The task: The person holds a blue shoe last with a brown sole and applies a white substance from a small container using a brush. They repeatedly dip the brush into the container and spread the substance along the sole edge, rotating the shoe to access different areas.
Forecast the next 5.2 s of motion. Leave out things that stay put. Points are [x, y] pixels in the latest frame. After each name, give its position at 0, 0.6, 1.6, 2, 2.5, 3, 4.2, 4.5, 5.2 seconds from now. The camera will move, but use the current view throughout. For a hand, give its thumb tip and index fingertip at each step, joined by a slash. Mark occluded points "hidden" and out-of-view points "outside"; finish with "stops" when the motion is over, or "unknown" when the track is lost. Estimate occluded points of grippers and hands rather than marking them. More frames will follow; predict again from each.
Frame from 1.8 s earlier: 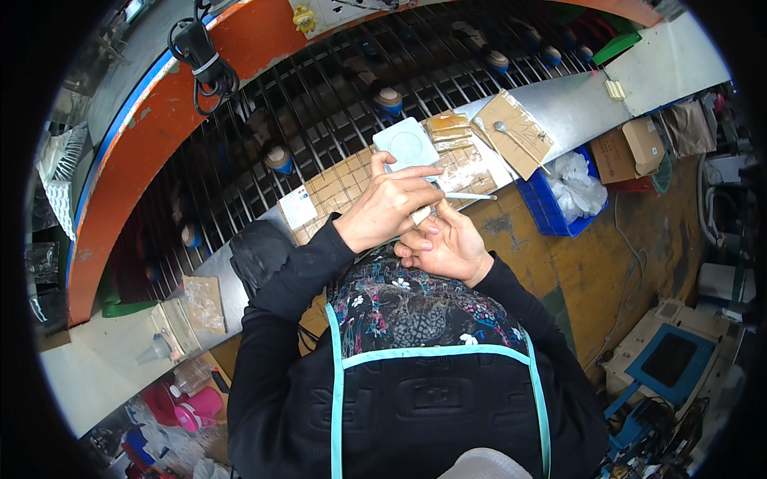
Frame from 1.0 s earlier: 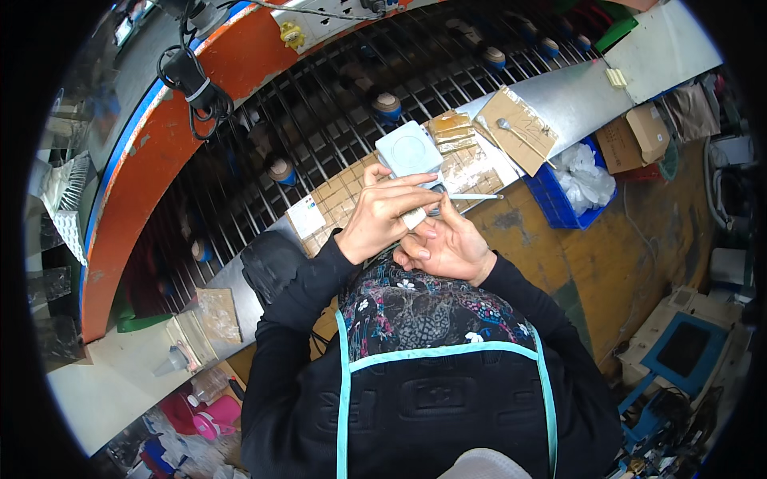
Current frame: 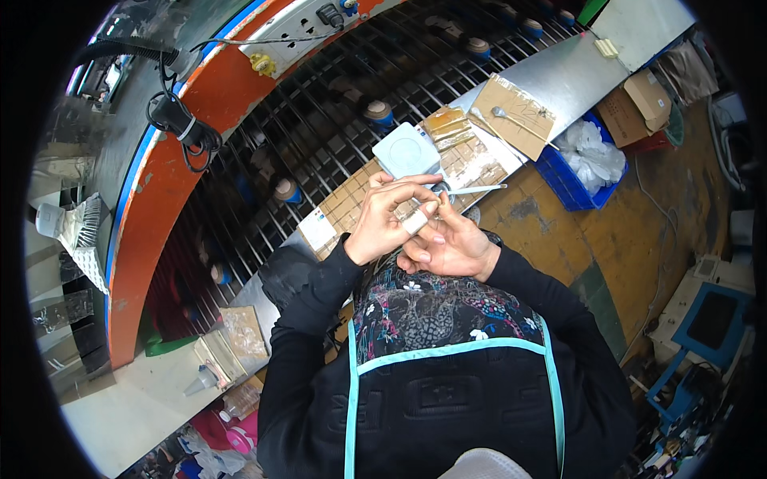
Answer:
small white-handled brush: [476, 189] [476, 189] [476, 189] [476, 189] [476, 189] [476, 189] [468, 200] [467, 210] [458, 206]
left hand: [434, 211]/[431, 203] [436, 211]/[434, 209] [434, 222]/[442, 210] [429, 224]/[431, 213] [415, 194]/[419, 183] [416, 215]/[433, 203] [410, 215]/[429, 205] [415, 222]/[426, 210] [427, 220]/[421, 203]
right hand: [444, 187]/[441, 240] [451, 184]/[449, 244] [461, 187]/[429, 219] [443, 188]/[419, 216] [440, 187]/[439, 235] [436, 191]/[443, 235] [435, 195]/[452, 246] [433, 198]/[450, 247] [440, 192]/[452, 251]

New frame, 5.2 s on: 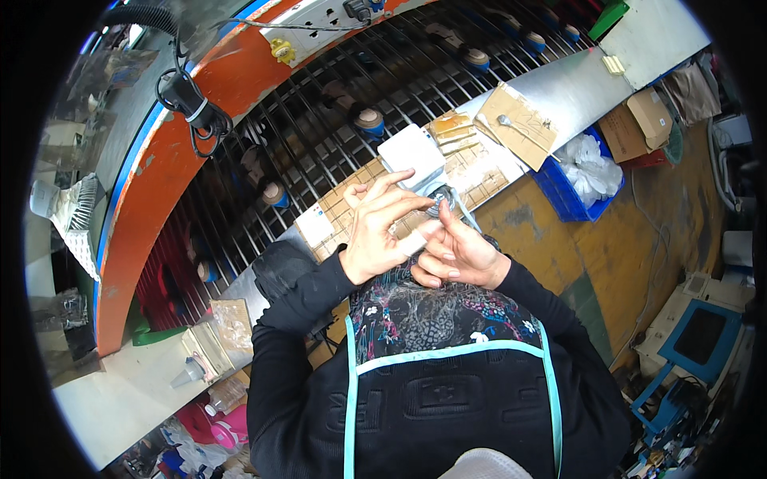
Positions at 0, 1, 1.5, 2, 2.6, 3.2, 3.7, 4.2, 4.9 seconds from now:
left hand: [431, 224]/[426, 207] [412, 178]/[413, 155] [444, 229]/[451, 221] [434, 206]/[432, 201] [458, 233]/[460, 225] [452, 234]/[456, 228] [462, 233]/[464, 226] [458, 234]/[459, 230] [458, 223]/[459, 228]
right hand: [446, 197]/[455, 256] [474, 216]/[458, 255] [467, 212]/[437, 225] [474, 247]/[447, 244] [472, 223]/[465, 220] [470, 224]/[464, 222] [481, 230]/[438, 214] [472, 227]/[462, 218] [479, 228]/[416, 198]

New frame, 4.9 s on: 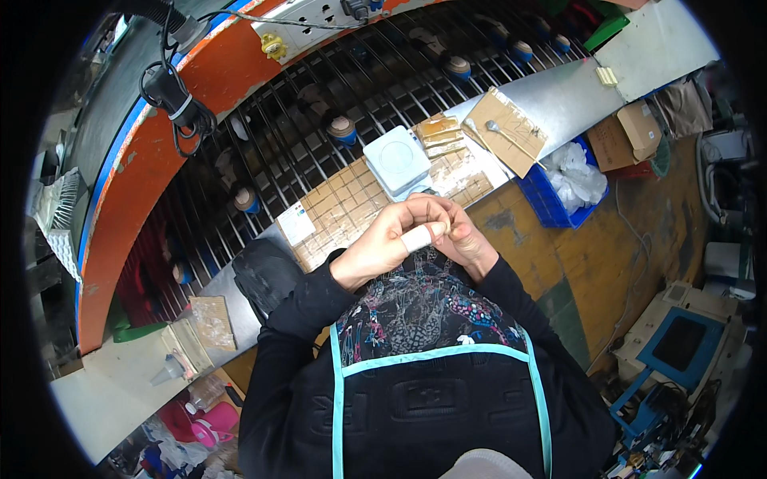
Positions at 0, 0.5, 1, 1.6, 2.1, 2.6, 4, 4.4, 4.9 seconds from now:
left hand: [443, 227]/[444, 232] [445, 223]/[449, 207] [441, 224]/[442, 214] [451, 216]/[451, 205] [439, 234]/[449, 227] [432, 229]/[434, 221] [413, 199]/[415, 193] [408, 216]/[419, 204] [395, 181]/[395, 184]
right hand: [464, 233]/[401, 198] [468, 229]/[415, 205] [458, 225]/[393, 208] [479, 235]/[402, 220] [461, 230]/[394, 219] [453, 219]/[390, 211] [435, 190]/[402, 186] [429, 195]/[406, 186] [469, 237]/[415, 177]

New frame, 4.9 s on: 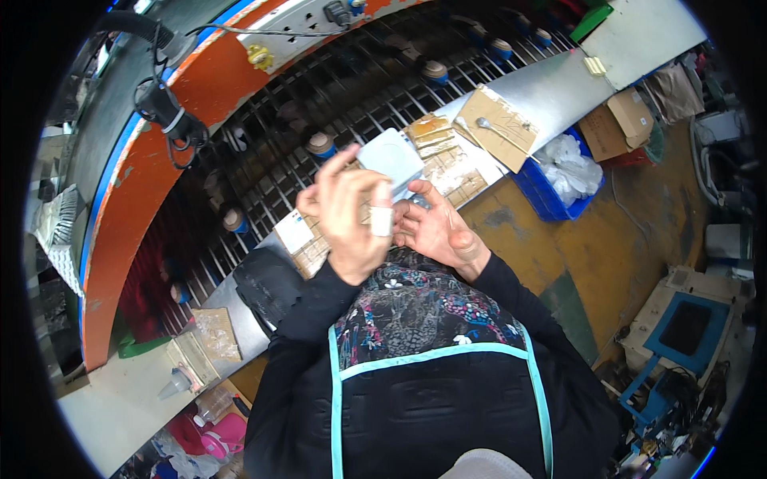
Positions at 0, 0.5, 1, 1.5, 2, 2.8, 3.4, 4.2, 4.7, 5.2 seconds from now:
left hand: [387, 187]/[386, 190] [415, 214]/[412, 202] [468, 254]/[476, 243] [437, 241]/[440, 227] [424, 226]/[420, 223] [415, 228]/[425, 213] [429, 222]/[431, 217] [386, 190]/[385, 177] [412, 188]/[404, 172] [413, 186]/[411, 184]
right hand: [464, 238]/[407, 182] [517, 208]/[494, 242] [492, 236]/[475, 252] [451, 210]/[457, 246] [434, 207]/[451, 247] [433, 200]/[445, 238] [447, 206]/[422, 234] [473, 171]/[417, 166] [490, 159]/[430, 146] [516, 165]/[463, 130]

